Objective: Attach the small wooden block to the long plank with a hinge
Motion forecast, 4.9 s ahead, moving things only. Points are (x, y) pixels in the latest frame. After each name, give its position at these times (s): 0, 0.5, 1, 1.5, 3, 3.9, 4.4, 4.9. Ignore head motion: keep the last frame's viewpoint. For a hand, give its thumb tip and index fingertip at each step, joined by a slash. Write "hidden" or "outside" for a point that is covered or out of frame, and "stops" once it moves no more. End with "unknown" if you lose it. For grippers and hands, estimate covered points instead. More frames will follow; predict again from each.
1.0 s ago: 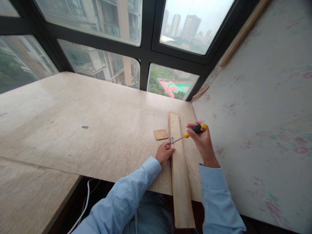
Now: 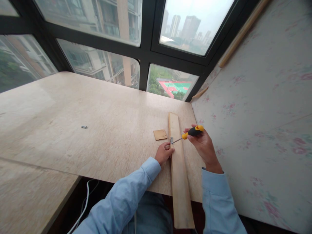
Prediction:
yellow and black screwdriver: (190, 133) (189, 133) (189, 133) (190, 133) (189, 133) (194, 136) (196, 138) (192, 151)
right hand: (188, 136)/(192, 127) (185, 133)/(195, 131) (187, 135)/(192, 126) (185, 131)/(195, 128) (185, 132)/(196, 131) (191, 130)/(200, 131) (192, 131)/(201, 132) (185, 138)/(190, 142)

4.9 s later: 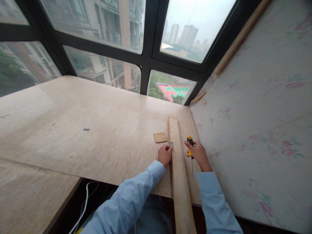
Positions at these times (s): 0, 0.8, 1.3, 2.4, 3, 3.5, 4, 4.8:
right hand: (185, 141)/(189, 144) (184, 147)/(188, 149) (185, 148)/(189, 149) (174, 150)/(179, 143) (171, 150)/(176, 142) (173, 148)/(176, 142) stops

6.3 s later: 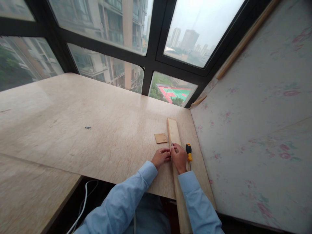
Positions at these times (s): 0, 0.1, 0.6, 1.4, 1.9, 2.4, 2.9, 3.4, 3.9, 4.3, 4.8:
left hand: (171, 154)/(171, 151) (169, 152)/(168, 150) (154, 143)/(155, 137) (161, 149)/(163, 137) (163, 151)/(164, 138) (164, 150)/(164, 138) (164, 150)/(163, 138) (164, 149)/(163, 136) (164, 149)/(163, 136) (165, 148)/(161, 133) (163, 145)/(160, 137)
right hand: (173, 147)/(171, 149) (173, 147)/(171, 149) (172, 146)/(171, 148) (172, 144)/(171, 147) (171, 145)/(170, 145) (170, 146)/(170, 143) (170, 147)/(169, 143) (170, 150)/(168, 146) (170, 148)/(167, 145) (169, 148)/(166, 145) (167, 149)/(168, 138)

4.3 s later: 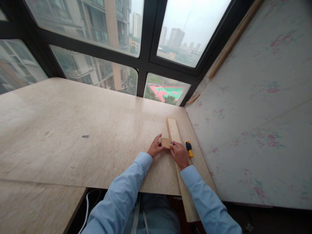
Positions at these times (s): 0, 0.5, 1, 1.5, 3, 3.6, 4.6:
left hand: (168, 148)/(163, 134) (166, 145)/(161, 138) (165, 144)/(159, 140) (165, 145)/(160, 140) (164, 146)/(161, 143) (164, 148)/(160, 144) (75, 149)/(70, 141)
right hand: (172, 148)/(168, 146) (170, 149)/(170, 139) (168, 150)/(167, 136) (169, 149)/(168, 138) (169, 151)/(170, 143) stops

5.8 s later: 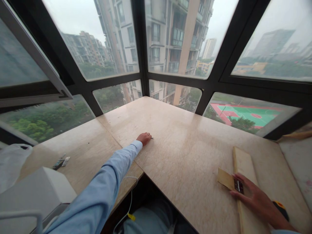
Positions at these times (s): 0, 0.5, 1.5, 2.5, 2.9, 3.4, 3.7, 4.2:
small wooden block: (226, 179) (226, 179) (226, 176) (230, 182) stops
small metal screw: (152, 138) (153, 138) (190, 150) (237, 175) stops
left hand: (150, 138)/(150, 141) (150, 138)/(149, 140) (188, 150)/(188, 151) (236, 174)/(241, 177) (237, 173)/(240, 176) (239, 176)/(242, 181) (237, 175)/(241, 180) (236, 176)/(241, 180)
right hand: (232, 190)/(234, 174) (232, 190)/(234, 175) (232, 190)/(235, 174) (233, 189)/(235, 170) stops

